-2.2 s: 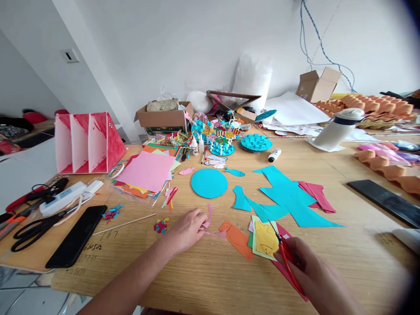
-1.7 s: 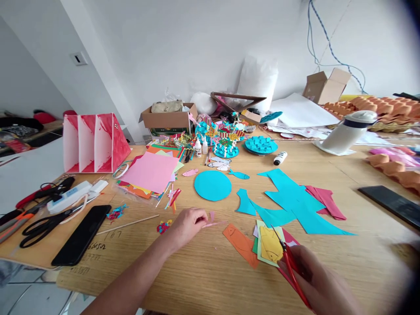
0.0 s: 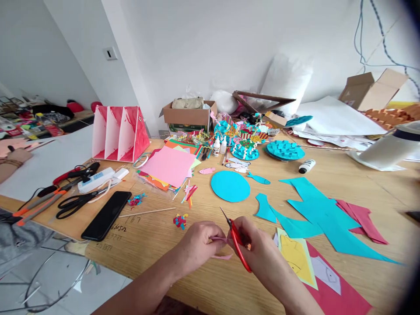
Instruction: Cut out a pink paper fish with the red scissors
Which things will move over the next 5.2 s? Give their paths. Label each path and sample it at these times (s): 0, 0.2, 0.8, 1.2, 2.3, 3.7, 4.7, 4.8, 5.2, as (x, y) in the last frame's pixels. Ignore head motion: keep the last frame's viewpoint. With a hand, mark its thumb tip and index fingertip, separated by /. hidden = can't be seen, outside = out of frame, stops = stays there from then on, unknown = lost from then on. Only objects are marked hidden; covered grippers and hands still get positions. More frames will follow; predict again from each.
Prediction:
red-handled scissors: (236, 238) (235, 236) (235, 257) (233, 260) (232, 255) (251, 258) (247, 236) (249, 247) (231, 268)
long jagged pink paper scrap: (221, 243) (221, 239) (216, 222) (219, 229) (215, 229) (222, 235) (221, 239) (220, 234) (218, 230)
left hand: (225, 241)/(228, 248) (225, 237)/(227, 244) (218, 213)/(217, 223) (219, 220)/(223, 230) (212, 219)/(210, 227) (218, 225)/(217, 218) (218, 235)/(215, 243) (216, 230)/(213, 240) (218, 226)/(210, 239)
right hand: (232, 236)/(235, 240) (231, 232)/(234, 236) (227, 248)/(234, 263) (223, 248)/(234, 264) (224, 246)/(233, 263) (237, 247)/(239, 256) (234, 230)/(240, 233) (236, 236)/(239, 245) (222, 261)/(232, 279)

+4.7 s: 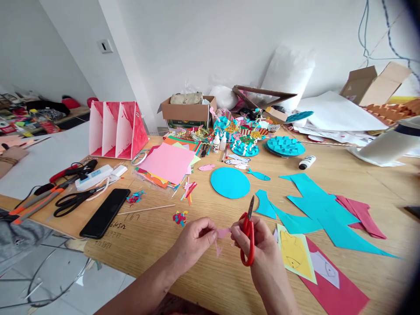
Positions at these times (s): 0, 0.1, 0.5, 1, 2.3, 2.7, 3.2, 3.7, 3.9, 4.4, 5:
red-handled scissors: (248, 233) (249, 244) (232, 266) (231, 264) (228, 266) (243, 263) (243, 239) (232, 268) (232, 264) (231, 264) (254, 258)
long jagged pink paper scrap: (222, 236) (221, 231) (218, 227) (217, 231) (216, 236) (215, 231) (224, 225) (217, 223) (217, 226) (216, 228) (210, 224)
left hand: (219, 232)/(216, 241) (217, 227)/(213, 237) (219, 223)/(211, 236) (220, 229)/(210, 239) (216, 229)/(211, 237) (215, 225)/(209, 232) (221, 239)/(217, 240) (219, 224)/(216, 230) (221, 227)/(217, 233) (218, 229)/(216, 235) (212, 247)/(213, 253)
right hand: (235, 227)/(240, 230) (237, 233)/(240, 242) (222, 259)/(232, 276) (221, 256)/(230, 273) (218, 258)/(225, 273) (227, 257)/(231, 262) (228, 230)/(236, 234) (221, 262)/(234, 277) (221, 256)/(231, 272) (220, 255)/(228, 271) (239, 247)/(249, 263)

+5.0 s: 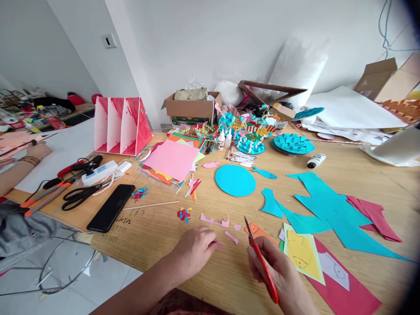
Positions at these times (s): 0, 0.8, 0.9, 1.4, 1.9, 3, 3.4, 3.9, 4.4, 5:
red-handled scissors: (259, 256) (269, 250) (268, 246) (234, 215) (232, 210) (251, 203) (248, 206) (245, 207) (241, 221) (230, 221)
long jagged pink paper scrap: (215, 221) (215, 221) (215, 221) (214, 221) (224, 222) (230, 217) (232, 215) (231, 214) (220, 219) (214, 217)
tiny pink paper piece: (238, 227) (238, 227) (238, 227) hidden hidden hidden hidden (233, 203) (208, 182) (205, 183)
left hand: (217, 243)/(217, 250) (218, 240)/(222, 247) (217, 239)/(223, 246) (204, 219)/(209, 221) (213, 227)/(219, 227) (234, 211)/(236, 217) (231, 206)/(234, 214) (231, 210)/(233, 205) (213, 185)/(209, 188) (206, 184)/(202, 183)
right hand: (244, 245)/(254, 261) (255, 244)/(267, 253) (255, 241)/(264, 247) (238, 220)/(236, 216) (233, 208)/(233, 210) (244, 203)/(251, 204) (237, 205)/(243, 206) (233, 208)/(242, 207) (231, 224)/(235, 223) (222, 222)/(226, 224)

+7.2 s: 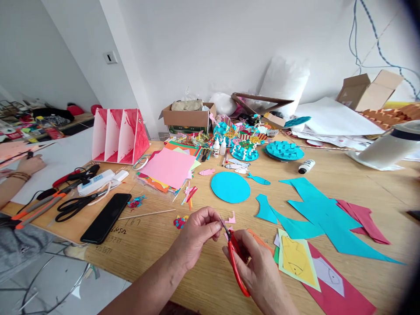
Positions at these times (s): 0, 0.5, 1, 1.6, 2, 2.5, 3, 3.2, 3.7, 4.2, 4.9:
red-handled scissors: (234, 255) (234, 257) (234, 261) (234, 264) (234, 266) (234, 266) (235, 268) stops
tiny pink paper piece: (222, 224) (220, 227) (218, 227) (217, 228) (217, 229) (218, 232) (218, 234) (217, 233) (217, 230) (220, 235) (217, 233)
left hand: (225, 226)/(222, 225) (224, 229)/(223, 230) (221, 230)/(219, 231) (219, 231)/(216, 231) (220, 232)/(216, 232) (221, 235)/(218, 237) (223, 237)/(219, 239) (221, 236)/(218, 239) (219, 230)/(218, 235) (223, 236)/(222, 241) (218, 234)/(215, 238)
right hand: (226, 244)/(232, 252) (227, 248)/(234, 256) (228, 252)/(237, 264) (227, 255)/(238, 269) stops

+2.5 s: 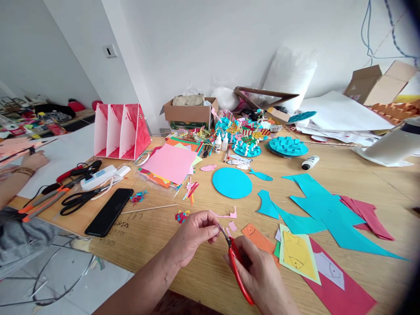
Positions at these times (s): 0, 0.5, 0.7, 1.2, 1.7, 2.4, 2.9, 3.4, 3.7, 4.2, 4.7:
right hand: (229, 250)/(237, 263) (230, 252)/(239, 265) (230, 253)/(239, 266) (228, 250)/(239, 265) (228, 250)/(237, 263) (228, 251)/(239, 264) (227, 252)/(240, 266) (226, 251)/(240, 266) (227, 252)/(239, 266) (227, 252)/(239, 266) (228, 256)/(241, 270)

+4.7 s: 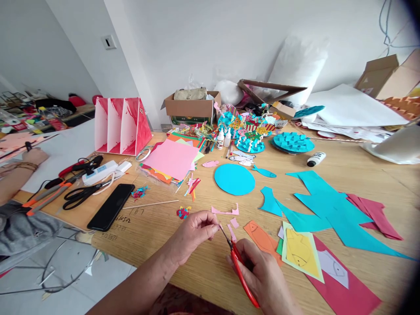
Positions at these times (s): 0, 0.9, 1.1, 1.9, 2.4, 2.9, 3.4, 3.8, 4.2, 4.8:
red-handled scissors: (237, 263) (233, 269) (234, 270) (251, 258) (261, 239) (253, 227) (251, 228) (250, 225) (268, 223) (257, 233)
left hand: (221, 227)/(218, 232) (185, 212)/(187, 219) (189, 214)/(192, 219) (213, 215)/(215, 218) (223, 216)/(224, 219) (238, 226)/(232, 226) (240, 230)/(232, 227) (245, 234)/(235, 229) (232, 247)/(235, 250) (240, 228)/(234, 234)
right hand: (230, 252)/(243, 267) (231, 263)/(238, 277) (234, 264)/(240, 276) (246, 251)/(254, 263) (245, 238)/(254, 241) (237, 225)/(246, 224) (234, 228)/(245, 226) (235, 223)/(244, 224) (253, 219)/(261, 220) (240, 228)/(248, 228)

